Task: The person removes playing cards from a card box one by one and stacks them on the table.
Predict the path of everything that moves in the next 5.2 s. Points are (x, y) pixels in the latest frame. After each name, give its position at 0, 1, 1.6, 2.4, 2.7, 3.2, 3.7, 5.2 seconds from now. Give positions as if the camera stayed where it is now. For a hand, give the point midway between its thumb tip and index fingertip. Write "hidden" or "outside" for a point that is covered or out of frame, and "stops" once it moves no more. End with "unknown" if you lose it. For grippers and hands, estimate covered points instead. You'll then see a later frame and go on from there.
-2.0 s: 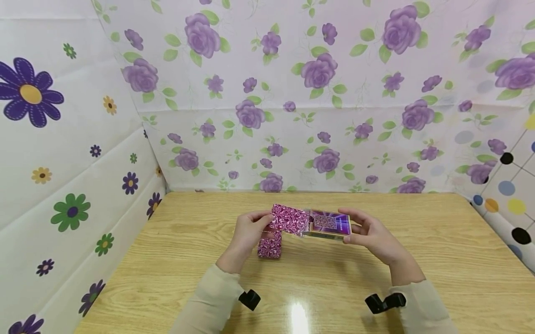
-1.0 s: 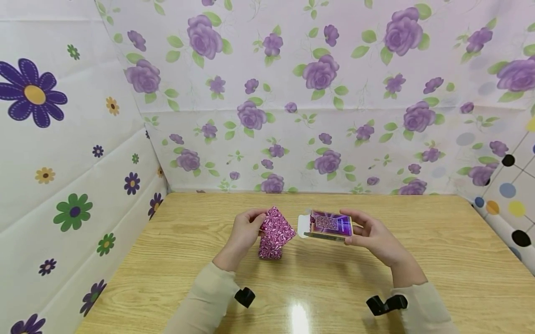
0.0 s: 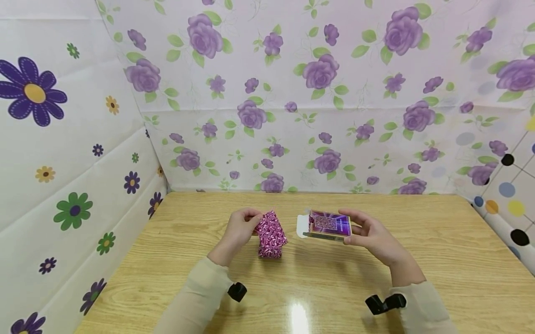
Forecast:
pink patterned playing card: (271, 230) (267, 232) (266, 233) (269, 237) (269, 237) (267, 237) (266, 238) (271, 248)
left hand: (259, 215) (258, 215) (260, 217) (263, 220) stops

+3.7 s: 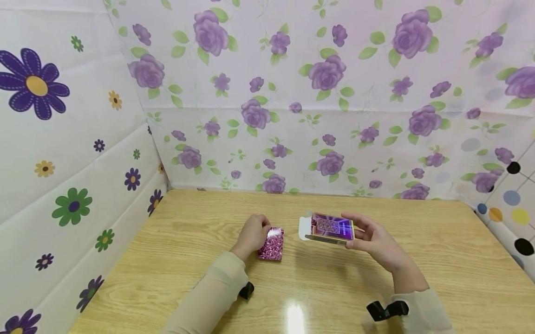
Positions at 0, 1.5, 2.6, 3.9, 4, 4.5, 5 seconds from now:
pink patterned playing card: (272, 242) (277, 253) stops
left hand: (267, 226) (266, 225) (271, 218) (285, 216) (287, 216) (292, 217) (295, 219)

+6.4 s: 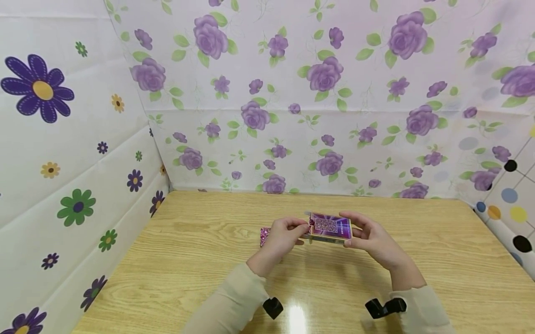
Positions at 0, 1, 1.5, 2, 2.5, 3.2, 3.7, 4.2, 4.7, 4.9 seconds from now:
pink patterned playing card: hidden (309, 224) (305, 225) (302, 225) (298, 223) (294, 222) (290, 221) (282, 220) (279, 220) (277, 221)
left hand: (305, 224) (304, 224) (297, 223) (290, 222) (284, 220) (277, 216) (272, 214) (266, 212) (262, 211) (261, 211)

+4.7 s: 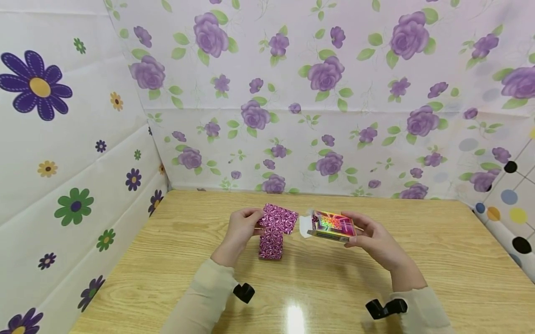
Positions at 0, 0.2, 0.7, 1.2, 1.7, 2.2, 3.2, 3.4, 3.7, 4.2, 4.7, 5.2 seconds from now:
pink patterned playing card: (278, 220) (276, 220) (273, 226) (267, 232) (266, 234) (269, 237) (270, 237) (271, 237) (270, 239) (272, 240) (273, 245) (273, 245)
left hand: (261, 211) (260, 211) (260, 215) (259, 217) (262, 218) (265, 219) (267, 223) (268, 223) (268, 224) (268, 224) (267, 218) (270, 214)

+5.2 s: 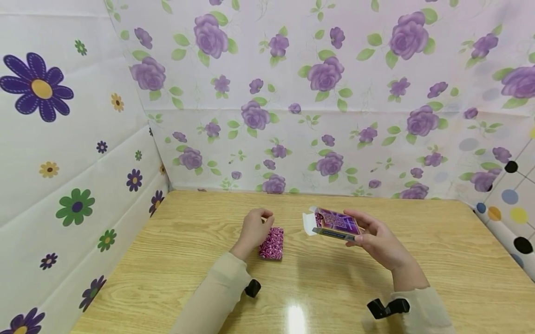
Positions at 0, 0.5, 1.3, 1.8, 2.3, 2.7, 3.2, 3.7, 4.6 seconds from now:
left hand: (270, 214) (275, 213) (285, 210) (291, 209) (297, 211) (299, 215) (307, 221) (311, 223) (303, 220)

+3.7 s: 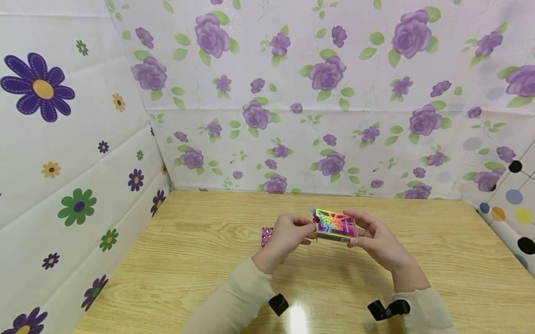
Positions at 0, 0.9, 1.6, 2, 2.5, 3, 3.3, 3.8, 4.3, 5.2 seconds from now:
pink patterned playing card: hidden (310, 221) (306, 219) (303, 218) (301, 218) (299, 217) (296, 216) (287, 215) (280, 221) (275, 227)
left hand: (313, 223) (305, 220) (294, 216) (289, 214) (285, 214) (279, 211) (275, 210) (269, 206) (265, 204) (265, 209)

